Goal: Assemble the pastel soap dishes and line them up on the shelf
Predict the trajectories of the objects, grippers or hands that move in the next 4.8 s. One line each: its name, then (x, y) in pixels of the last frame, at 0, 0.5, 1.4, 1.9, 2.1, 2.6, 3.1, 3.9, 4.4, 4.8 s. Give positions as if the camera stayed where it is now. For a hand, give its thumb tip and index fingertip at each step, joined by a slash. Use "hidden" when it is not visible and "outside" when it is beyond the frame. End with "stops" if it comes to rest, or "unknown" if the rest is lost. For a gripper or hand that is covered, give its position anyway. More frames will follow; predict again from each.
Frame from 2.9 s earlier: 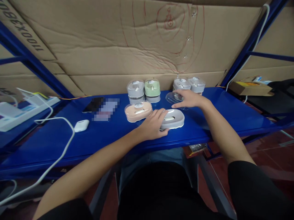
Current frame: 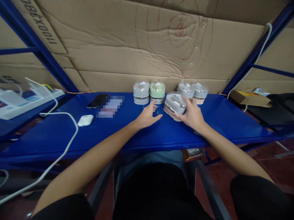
grey soap dish: (176, 104) (172, 93) (173, 91) stops
clear soap dish lid: (176, 100) (172, 90) (173, 87) stops
peach soap dish with lid: (174, 114) (170, 103) hidden hidden hidden (173, 101) stops
green soap dish: (157, 91) (157, 91) (156, 91) (159, 95) (165, 99) (163, 115) (163, 117) (148, 106) (150, 105) (164, 119)
clear soap dish lid: (157, 87) (157, 87) (156, 86) (159, 91) (165, 95) (162, 112) (179, 103) (175, 109) stops
left hand: (163, 116)/(158, 100) (161, 116)/(159, 104) (160, 116)/(159, 105) (150, 100)/(146, 94) (153, 102)/(145, 89) (163, 125)/(161, 102) (163, 126)/(163, 118) (151, 109)/(142, 112) (152, 113)/(144, 110) (162, 129)/(158, 120)
right hand: (172, 114)/(178, 95) (165, 101)/(175, 89) (157, 101)/(155, 84) (164, 102)/(159, 89) (169, 107)/(166, 93) (161, 125)/(155, 107) (173, 104)/(175, 103) (176, 115)/(172, 104) (177, 118)/(171, 105) (177, 119)/(171, 105)

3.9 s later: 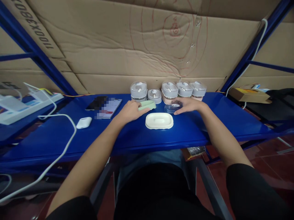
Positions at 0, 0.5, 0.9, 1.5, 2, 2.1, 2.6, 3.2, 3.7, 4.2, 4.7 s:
green soap dish: (146, 106) (148, 105) (162, 119) (161, 117) (163, 117) (162, 116) (160, 116) (158, 115) (158, 115) (140, 116) (135, 117)
clear soap dish lid: (173, 108) (174, 108) (174, 108) (175, 103) (162, 112) (162, 113) (160, 112) (158, 112) (158, 112) (141, 113) (136, 113)
cream soap dish base: (159, 121) (159, 121) (159, 121) (159, 121) (164, 124) (165, 124) (162, 123) hidden hidden hidden hidden
grey soap dish: (154, 97) (154, 97) (154, 97) (154, 97) (154, 97) (154, 97) (154, 97) (154, 97) (154, 97) (154, 97) (154, 103)
left hand: (150, 109)/(141, 112) (150, 114)/(143, 111) (160, 129)/(156, 120) (159, 126)/(162, 109) (163, 128)/(157, 100) (163, 127)/(156, 100) (160, 126)/(158, 105) (160, 127)/(159, 106) (159, 128)/(159, 105) (143, 121)/(144, 108) (141, 118)/(144, 107)
right hand: (174, 114)/(171, 104) (176, 118)/(170, 104) (175, 118)/(170, 105) (173, 112)/(173, 102) (164, 123)/(158, 106) (161, 123)/(157, 106) (159, 122)/(154, 106) (157, 124)/(154, 106) (157, 125)/(153, 107) (155, 106)/(152, 97) (151, 107)/(154, 100)

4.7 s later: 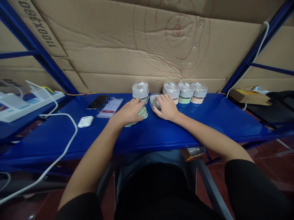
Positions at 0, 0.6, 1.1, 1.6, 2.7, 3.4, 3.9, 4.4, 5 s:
green soap dish: (137, 116) (130, 115) stops
clear soap dish lid: (138, 112) (130, 111) stops
grey soap dish: (157, 103) (163, 117) (165, 119) (168, 116) (167, 111) (169, 121) (167, 118) (166, 117) (165, 116)
clear soap dish lid: (157, 99) (163, 114) (184, 103) (182, 107) (183, 108) (181, 104) (167, 115) (166, 114) (165, 112)
left hand: (143, 117)/(146, 107) (165, 127)/(162, 102) (165, 128)/(166, 114) (166, 122)/(166, 119) (165, 119)/(162, 116) (166, 132)/(166, 108) (166, 131)/(161, 101) (165, 129)/(158, 101) (164, 126)/(158, 101)
right hand: (152, 107)/(155, 100) (165, 128)/(156, 106) (178, 108)/(177, 104) (180, 114)/(179, 103) (180, 116)/(178, 103) (179, 115)/(175, 99) (168, 128)/(159, 108) (167, 126)/(160, 108) (163, 123)/(161, 106)

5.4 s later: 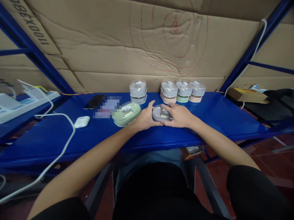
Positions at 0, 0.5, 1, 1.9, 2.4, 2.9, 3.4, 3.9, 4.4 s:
green soap dish: (127, 114) (127, 114) (127, 114) (127, 114) (127, 114) (127, 114) (129, 114) (156, 115) (158, 112)
clear soap dish lid: (127, 111) (127, 111) (127, 111) (127, 111) (127, 111) (127, 111) (130, 111) (155, 112) (157, 108)
grey soap dish: (163, 115) (162, 114) (163, 115) (164, 116) (165, 116) (166, 117) (167, 114) (166, 106) (161, 101)
clear soap dish lid: (163, 112) (162, 111) (163, 112) (164, 112) (165, 113) (166, 113) (167, 111) (166, 102) (161, 97)
left hand: (163, 125)/(156, 100) (163, 125)/(155, 100) (163, 125)/(156, 101) (165, 123)/(163, 106) (164, 124)/(160, 103) (156, 111)/(152, 94) (137, 120)/(129, 108) (155, 124)/(151, 97) (153, 114)/(148, 98)
right hand: (161, 122)/(160, 105) (161, 123)/(160, 105) (161, 123)/(159, 105) (165, 125)/(160, 103) (169, 126)/(161, 107) (169, 126)/(161, 107) (171, 124)/(163, 105) (167, 118)/(167, 94) (157, 108)/(167, 89)

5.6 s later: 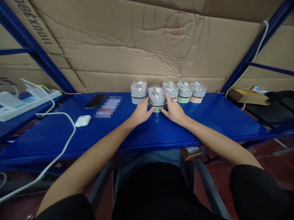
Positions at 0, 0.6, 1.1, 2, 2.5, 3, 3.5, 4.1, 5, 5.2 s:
green soap dish: (157, 107) (155, 106) (154, 102) (157, 99) stops
clear soap dish lid: (157, 105) (156, 103) (155, 99) stops
grey soap dish: (157, 97) (156, 96) (155, 92) stops
clear soap dish lid: (157, 92) (156, 91) (155, 88) stops
grey soap dish: (139, 90) (139, 90) (139, 90) (139, 89) (129, 82) (162, 106) (165, 114) (164, 115) (135, 109) (135, 110)
clear soap dish lid: (139, 86) (139, 86) (139, 86) (139, 85) (129, 78) (162, 102) (164, 109) (187, 105) (182, 109) (182, 108)
left hand: (155, 107)/(152, 98) (146, 100)/(145, 93) (143, 101)/(137, 87) (146, 94)/(136, 84) (133, 88)/(122, 77) (157, 113)/(159, 96) (162, 123)/(163, 101) (161, 123)/(165, 115) (134, 114)/(129, 112) (134, 119)/(131, 114)
right hand: (161, 109)/(164, 91) (156, 113)/(156, 109) (151, 109)/(151, 103) (151, 110)/(151, 105) (153, 109)/(153, 107) (164, 104)/(162, 95) (164, 116)/(159, 105) (176, 110)/(183, 109) (179, 116)/(177, 107) (179, 117)/(177, 107)

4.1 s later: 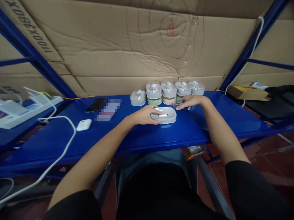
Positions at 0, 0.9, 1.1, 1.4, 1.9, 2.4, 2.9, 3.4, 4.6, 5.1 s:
grey soap dish: (164, 116) (134, 111) (135, 112) (137, 110) (162, 112) (164, 114) (165, 115) (166, 115) (163, 115) (160, 117)
clear soap dish lid: (186, 104) (182, 108) (182, 108) (182, 108) (183, 108) (183, 108) (180, 101) (165, 110) (161, 111) (160, 113)
left hand: (160, 124)/(164, 116) (134, 116)/(129, 114) (134, 120)/(131, 115) (137, 118)/(133, 114) (162, 120)/(159, 116) (161, 124)/(165, 110) (160, 126)/(165, 106) (165, 127)/(161, 101) (162, 126)/(163, 104) (148, 100)/(147, 99)
right hand: (175, 110)/(182, 108) (179, 116)/(176, 106) (179, 116)/(176, 107) (179, 116)/(176, 106) (180, 115)/(177, 106) (178, 116)/(178, 107) (175, 109)/(177, 103) (167, 119)/(160, 105) (161, 123)/(155, 106) (155, 112)/(153, 108)

